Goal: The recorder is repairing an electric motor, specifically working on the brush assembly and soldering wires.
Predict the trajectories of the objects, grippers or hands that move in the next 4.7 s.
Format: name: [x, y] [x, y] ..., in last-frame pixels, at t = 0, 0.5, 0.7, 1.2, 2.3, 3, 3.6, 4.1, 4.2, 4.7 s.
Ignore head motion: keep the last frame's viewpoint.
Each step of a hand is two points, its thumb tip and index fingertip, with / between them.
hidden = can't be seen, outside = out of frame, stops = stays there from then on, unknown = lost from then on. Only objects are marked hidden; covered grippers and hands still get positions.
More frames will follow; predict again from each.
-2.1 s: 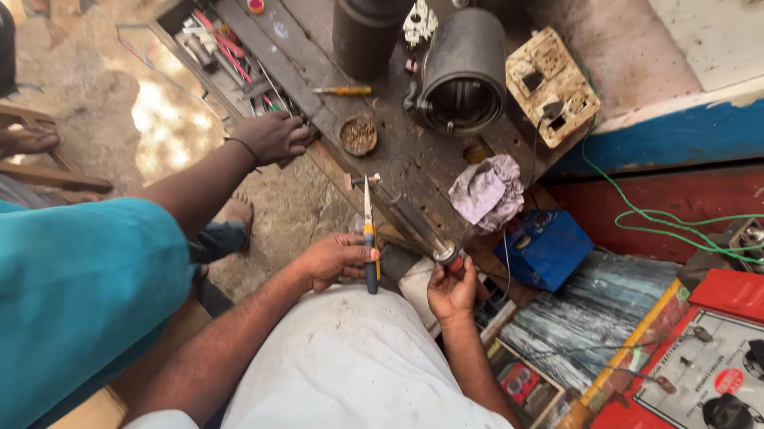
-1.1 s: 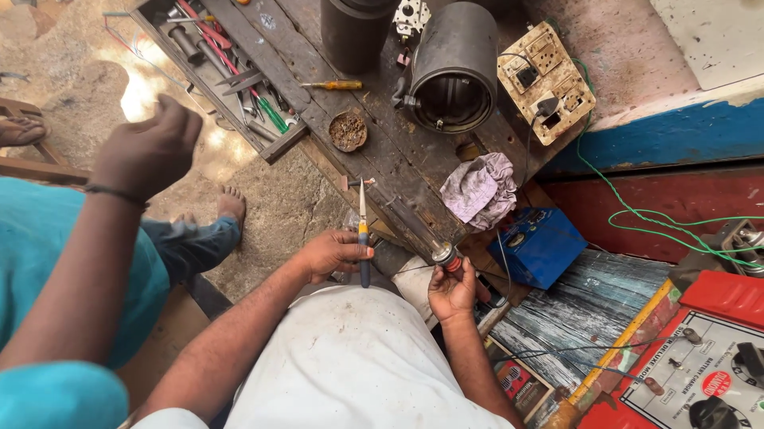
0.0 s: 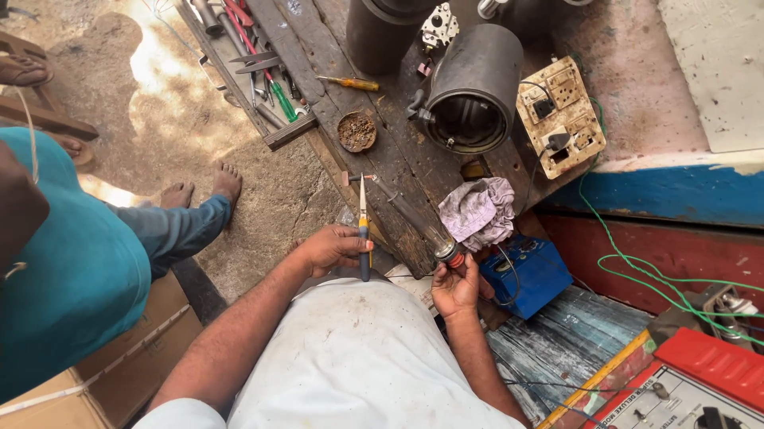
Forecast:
yellow and grey needle-nose pliers: [363, 226] [362, 226] [363, 227] [360, 229] [364, 263] [365, 264] [366, 265] [367, 231] [368, 230] [362, 226]
left hand: [369, 243]/[372, 242] [368, 244]/[372, 240] [367, 245]/[370, 241] [366, 247]/[370, 244] [360, 246]/[362, 230] [356, 240]/[362, 230] [359, 228]/[368, 229] [373, 245]/[374, 244] [374, 248]/[374, 246] [369, 242]/[370, 241]
right hand: [471, 253]/[451, 253] [471, 251]/[453, 250] [470, 248]/[453, 247] [471, 248]/[453, 247] [471, 251]/[453, 249] [472, 251]/[454, 250] [472, 253]/[455, 253] [474, 253]/[456, 253] [474, 253]/[456, 253] [483, 255]/[467, 251]

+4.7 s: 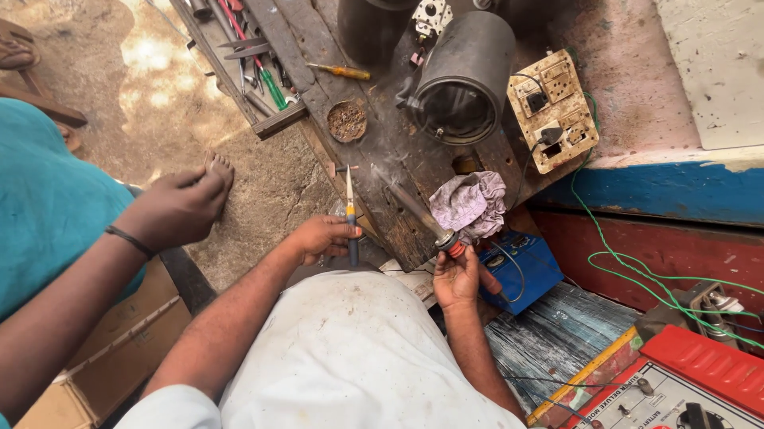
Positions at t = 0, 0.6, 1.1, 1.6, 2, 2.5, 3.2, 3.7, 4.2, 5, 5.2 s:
red-handled soldering iron: [446, 240] [436, 224] [428, 222] [433, 221] [434, 220] [443, 221] [442, 223] stops
right hand: [471, 247]/[456, 243] [450, 245]/[452, 227] [438, 241]/[445, 226] [445, 237]/[446, 220] [450, 233]/[451, 220] [465, 226]/[461, 224] [467, 226]/[455, 227] [467, 228]/[451, 228] [468, 231]/[451, 232] stops

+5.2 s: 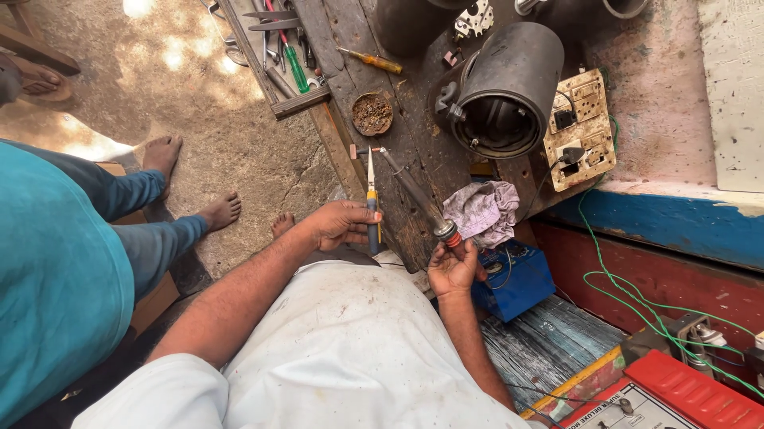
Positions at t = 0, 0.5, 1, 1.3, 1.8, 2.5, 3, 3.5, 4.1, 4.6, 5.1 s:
yellow and grey needle-nose pliers: [371, 199] [373, 200] [373, 203] [370, 203] [372, 201] [380, 202] [374, 222] [373, 223] [372, 202] stops
small carbon brush with wire lead: [353, 151] [355, 152] [358, 154] [359, 155] [361, 152] [369, 153] [365, 151] stops
left hand: [377, 214]/[379, 218] [378, 215]/[380, 218] [378, 220]/[379, 220] [376, 220]/[375, 220] [378, 219]/[377, 219] [348, 214]/[350, 208] [345, 171]/[365, 177] [349, 183]/[367, 180] [371, 207]/[373, 201] [376, 220]/[375, 218] [376, 219]/[375, 218]

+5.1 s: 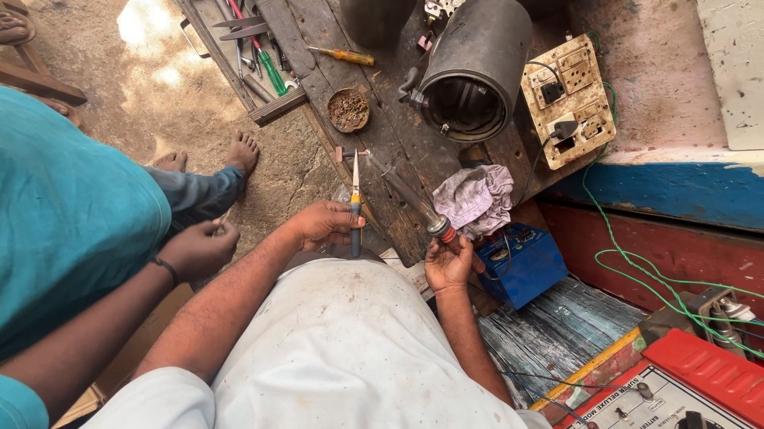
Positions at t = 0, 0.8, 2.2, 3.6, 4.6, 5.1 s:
red-handled soldering iron: [438, 225] [451, 224] [430, 207] [473, 221] [435, 208] [460, 213]
small carbon brush with wire lead: [340, 154] [328, 159] stops
right hand: [465, 235]/[446, 232] [473, 242]/[468, 222] [443, 230]/[451, 203] [501, 238]/[489, 227] [450, 234]/[456, 209] [490, 224]/[477, 219]

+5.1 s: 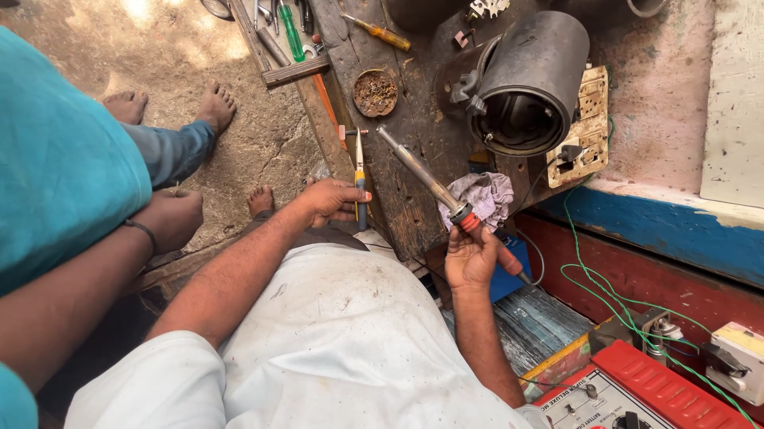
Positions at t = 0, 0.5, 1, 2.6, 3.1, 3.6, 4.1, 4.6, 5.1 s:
yellow and grey needle-nose pliers: [359, 180] [364, 182] [362, 182] [360, 185] [360, 185] [364, 183] [362, 213] stops
left hand: [367, 195]/[367, 198] [371, 199]/[370, 199] [370, 200]/[367, 201] [368, 201]/[364, 203] [369, 201]/[365, 204] [312, 150]/[315, 152] [346, 157]/[346, 157] [336, 174]/[340, 162] [348, 197]/[341, 181]

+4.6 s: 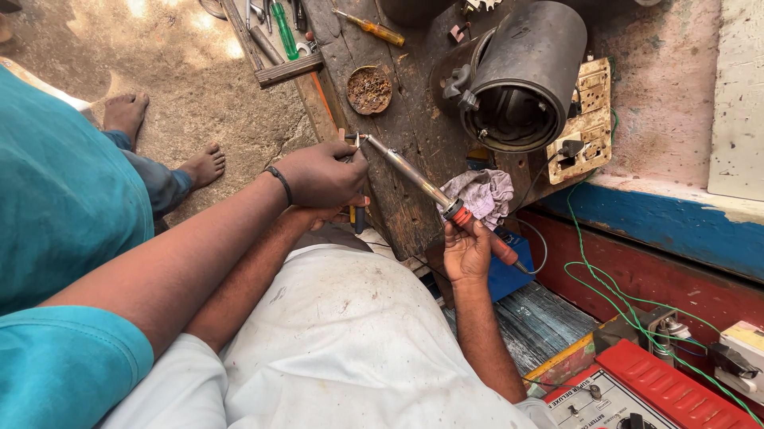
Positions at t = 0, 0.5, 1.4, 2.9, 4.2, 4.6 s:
yellow and grey needle-nose pliers: [358, 213] [356, 213] [356, 185] stops
red-handled soldering iron: [452, 210] [452, 209] [454, 210] [453, 209] [472, 232] [475, 244]
left hand: [334, 175]/[338, 163] [346, 198]/[339, 181] [365, 202]/[361, 203] stops
right hand: [478, 221]/[466, 215] [477, 221]/[466, 216] [478, 225]/[468, 219] [477, 224]/[466, 219] [500, 251]/[486, 241] [502, 264]/[488, 253]

